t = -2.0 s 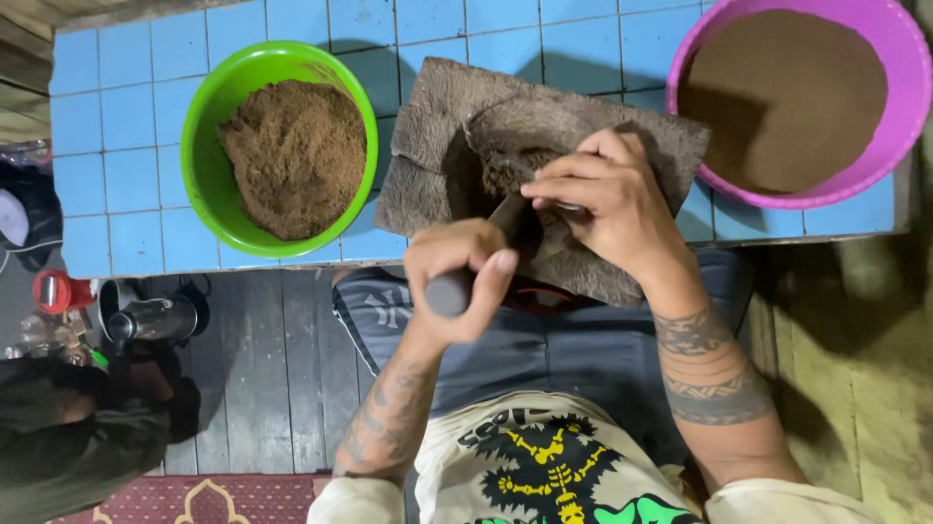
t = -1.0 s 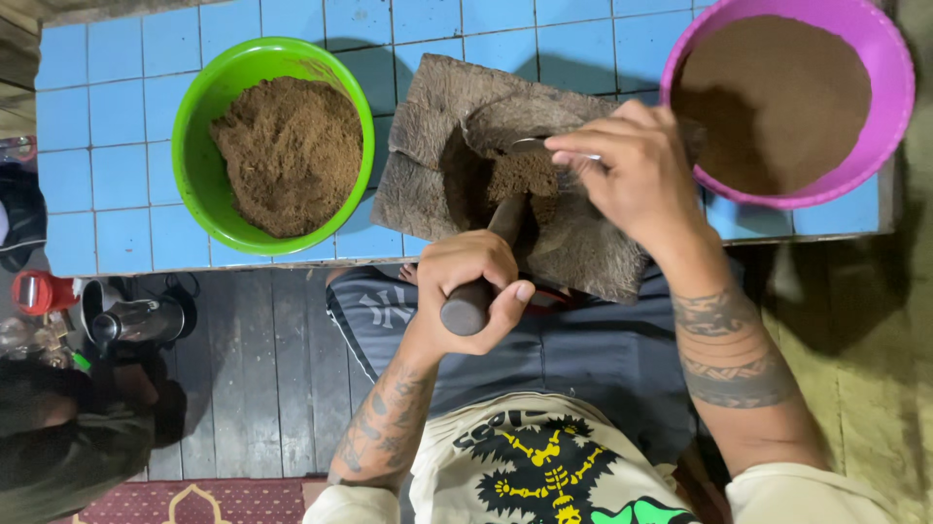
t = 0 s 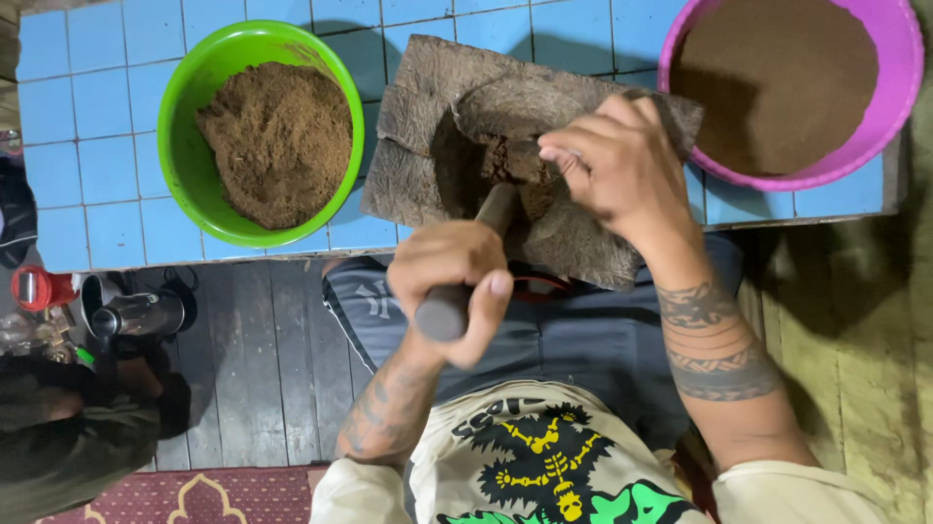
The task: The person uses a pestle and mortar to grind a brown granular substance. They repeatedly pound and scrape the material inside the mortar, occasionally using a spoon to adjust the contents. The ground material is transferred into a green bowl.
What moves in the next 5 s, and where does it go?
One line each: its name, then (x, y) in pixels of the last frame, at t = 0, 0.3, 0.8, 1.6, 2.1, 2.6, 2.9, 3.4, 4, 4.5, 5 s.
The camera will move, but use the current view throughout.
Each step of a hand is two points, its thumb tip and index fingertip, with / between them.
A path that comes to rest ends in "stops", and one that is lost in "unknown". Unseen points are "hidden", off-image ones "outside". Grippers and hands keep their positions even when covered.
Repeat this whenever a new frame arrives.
dark wooden pestle: (490, 221) (491, 233) (477, 245) (483, 220) (493, 213) (501, 220) (502, 204) (499, 197) stops
left hand: (508, 271)/(479, 301) (525, 296)/(490, 324) (508, 341)/(471, 368) (502, 272)/(463, 306) (504, 265)/(465, 305) (524, 283)/(486, 314) (512, 239)/(487, 274) (524, 238)/(497, 272) (510, 221)/(479, 259) stops
right hand: (542, 160)/(542, 144) (547, 153)/(545, 150) (545, 154)/(545, 153) (540, 165)/(541, 165) (546, 168)/(538, 162) (549, 162)/(540, 158) (549, 142)/(548, 139) (556, 144)/(558, 145) (558, 150)/(539, 141) (553, 141)/(555, 135) (554, 141)/(552, 135)

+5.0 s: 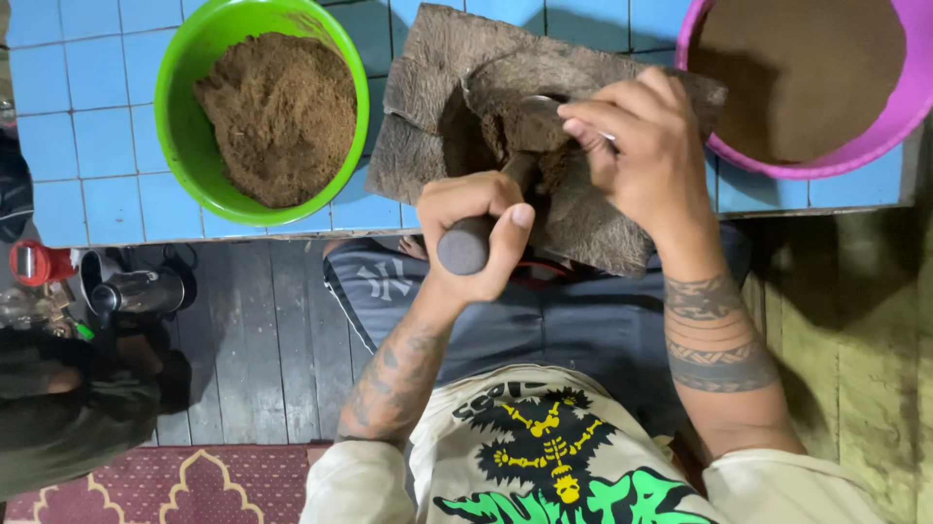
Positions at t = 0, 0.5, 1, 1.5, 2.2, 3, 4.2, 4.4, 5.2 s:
dark wooden pestle: (513, 175) (523, 175) (513, 179) (519, 184) (508, 192) (504, 192) (510, 210) (513, 189) (511, 215)
metal spoon: (567, 115) (574, 119) (570, 114) (566, 119) (547, 143) (550, 132) (554, 138) (569, 103) (550, 155)
left hand: (526, 200)/(495, 240) (546, 209)/(505, 245) (504, 196)/(470, 238) (536, 226)/(507, 256) (516, 244)/(488, 272) (516, 247)/(491, 273) (532, 268)/(491, 295) (535, 236)/(502, 263) (524, 297)/(493, 315)
right hand: (569, 120)/(567, 113) (577, 124)/(572, 119) (568, 122)/(570, 117) (566, 123)/(566, 117) (555, 150)/(540, 143) (559, 139)/(543, 140) (562, 137)/(553, 141) (564, 116)/(567, 108) (546, 153)/(544, 158)

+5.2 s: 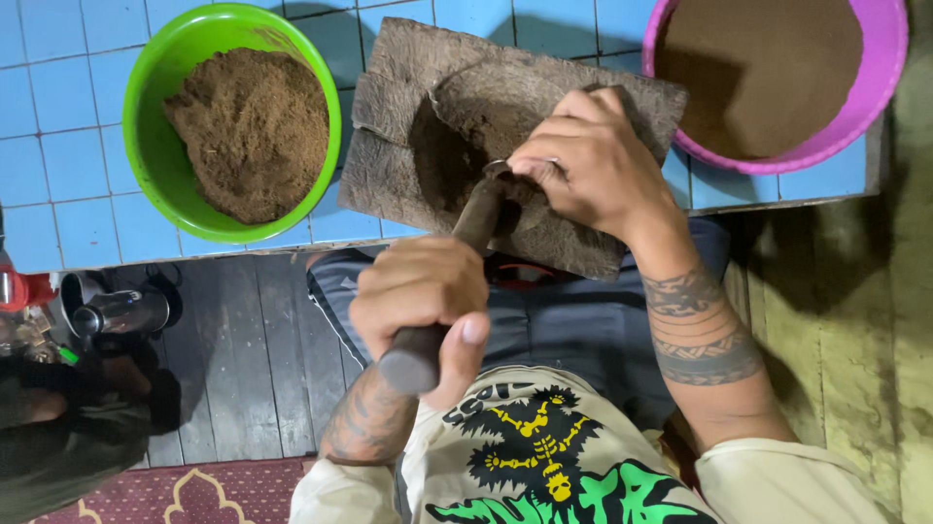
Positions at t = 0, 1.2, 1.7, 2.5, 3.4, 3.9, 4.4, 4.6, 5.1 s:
dark wooden pestle: (471, 233) (482, 199) (483, 193) (474, 231) (465, 237) (457, 222) (468, 223) (474, 203) (477, 208)
metal spoon: (520, 163) (530, 126) (539, 125) (525, 159) (515, 161) (527, 143) (524, 152) (531, 139) (536, 149)
left hand: (484, 316)/(460, 332) (475, 225)/(461, 261) (502, 228)/(466, 260) (489, 298)/(458, 324) (492, 319)/(467, 335) (468, 278)/(436, 310) (497, 292)/(465, 319) (498, 253)/(478, 289) (488, 249)/(458, 289)
right hand: (515, 162)/(515, 165) (545, 141)/(522, 126) (535, 133)/(539, 119) (526, 157)/(528, 161) (526, 171)/(513, 167) (524, 146)/(530, 154) (525, 158)/(523, 164) (535, 141)/(537, 128) (530, 149)/(542, 144)

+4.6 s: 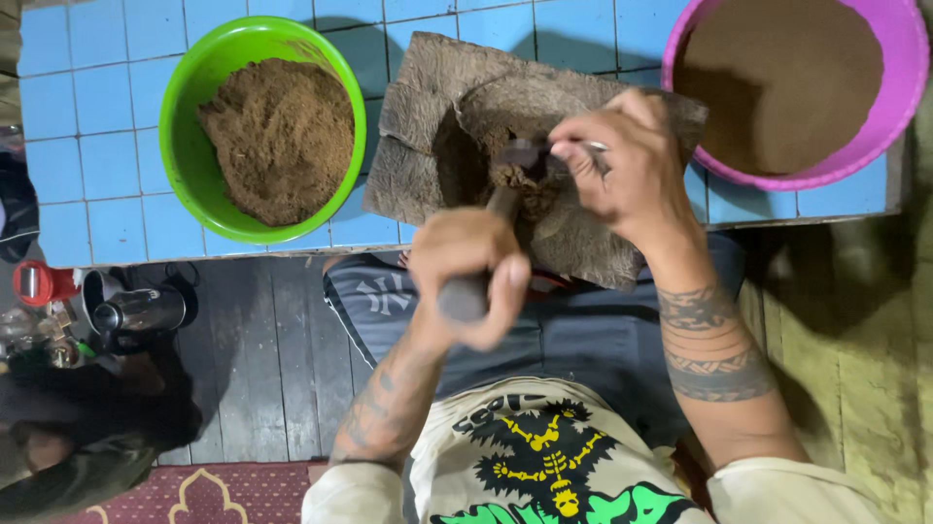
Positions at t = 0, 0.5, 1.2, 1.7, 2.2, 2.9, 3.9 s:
dark wooden pestle: (500, 208) (503, 212) (512, 204) (509, 206) (511, 205) (483, 244) (490, 242)
metal spoon: (553, 150) (557, 160) (551, 136) (539, 157) (552, 153) (549, 172) (549, 172)
left hand: (523, 256)/(500, 291) (513, 251)/(482, 290) (523, 232)/(487, 271) (531, 243)/(498, 283) (525, 241)/(491, 278) (462, 317)/(439, 347) (509, 335)/(481, 360)
right hand: (556, 152)/(558, 140) (551, 159)/(562, 155) (548, 155)/(550, 137) (549, 164)/(533, 149) (548, 159)/(545, 165) (544, 169)/(550, 172) (542, 164)/(550, 173)

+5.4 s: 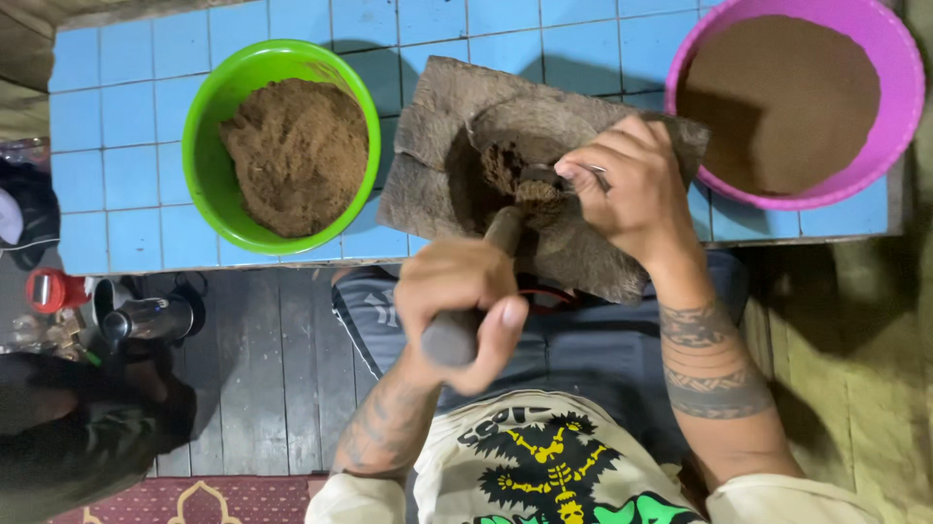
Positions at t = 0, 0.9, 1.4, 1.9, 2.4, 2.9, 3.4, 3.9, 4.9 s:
dark wooden pestle: (497, 240) (498, 246) (499, 263) (496, 265) (517, 244) (517, 233) (509, 240) (509, 253) (506, 251)
metal spoon: (563, 173) (555, 178) (570, 177) (585, 181) (560, 185) (563, 186) (563, 199) (559, 192) (576, 181)
left hand: (522, 294)/(496, 337) (537, 318)/(499, 340) (519, 346)/(492, 370) (533, 373)/(486, 386) (544, 300)/(495, 329) (533, 276)/(493, 308) (541, 287)/(498, 316) (533, 327)/(498, 346) (528, 321)/(493, 347)
right hand: (560, 169)/(565, 171) (562, 175)/(557, 182) (565, 166)/(565, 187) (586, 168)/(580, 176) (567, 199)/(558, 197) (572, 184)/(567, 194) (563, 197)/(568, 199) (567, 197)/(557, 196) (572, 168)/(573, 175)

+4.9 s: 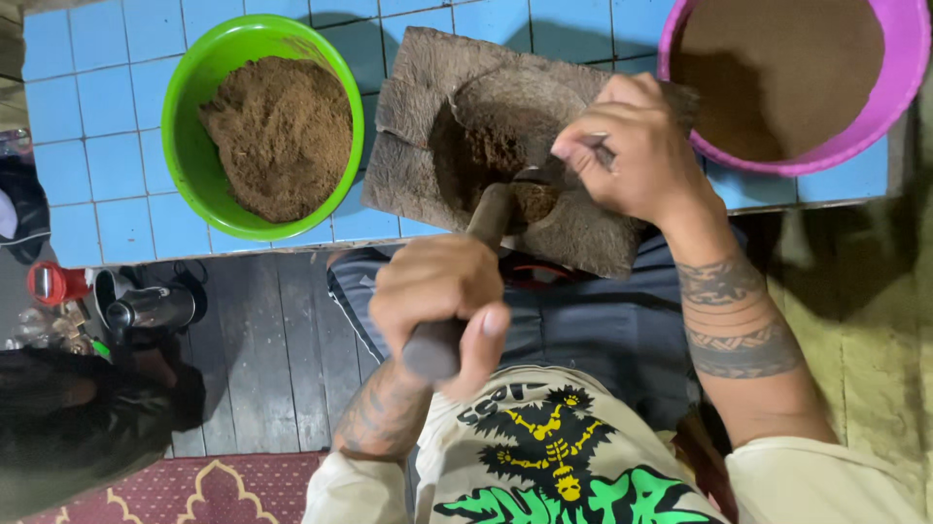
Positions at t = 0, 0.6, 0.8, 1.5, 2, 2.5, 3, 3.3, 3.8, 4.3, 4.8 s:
dark wooden pestle: (483, 233) (506, 212) (508, 226) (491, 238) (466, 255) (477, 213) (481, 232) (495, 217) (483, 207) (484, 214) (480, 206)
metal spoon: (564, 156) (548, 133) (549, 158) (553, 145) (552, 154) (544, 144) (544, 165) (528, 153) (548, 131) stops
left hand: (505, 305)/(474, 331) (544, 261)/(511, 290) (548, 281)/(507, 310) (515, 298)/(477, 327) (501, 339)/(478, 370) (499, 245)/(478, 291) (522, 285)/(491, 324) (558, 275)/(527, 302) (538, 256)/(508, 287) (495, 248)/(485, 285) (514, 250)/(499, 279)
right hand: (559, 142)/(561, 149) (550, 138)/(549, 131) (551, 161)/(544, 159) (550, 135)/(556, 137) (554, 152)/(560, 155) (541, 153)/(544, 154) (535, 160)/(548, 172) (531, 162)/(528, 155) (548, 137)/(546, 132) (545, 144)/(542, 141) (547, 146)/(543, 141)

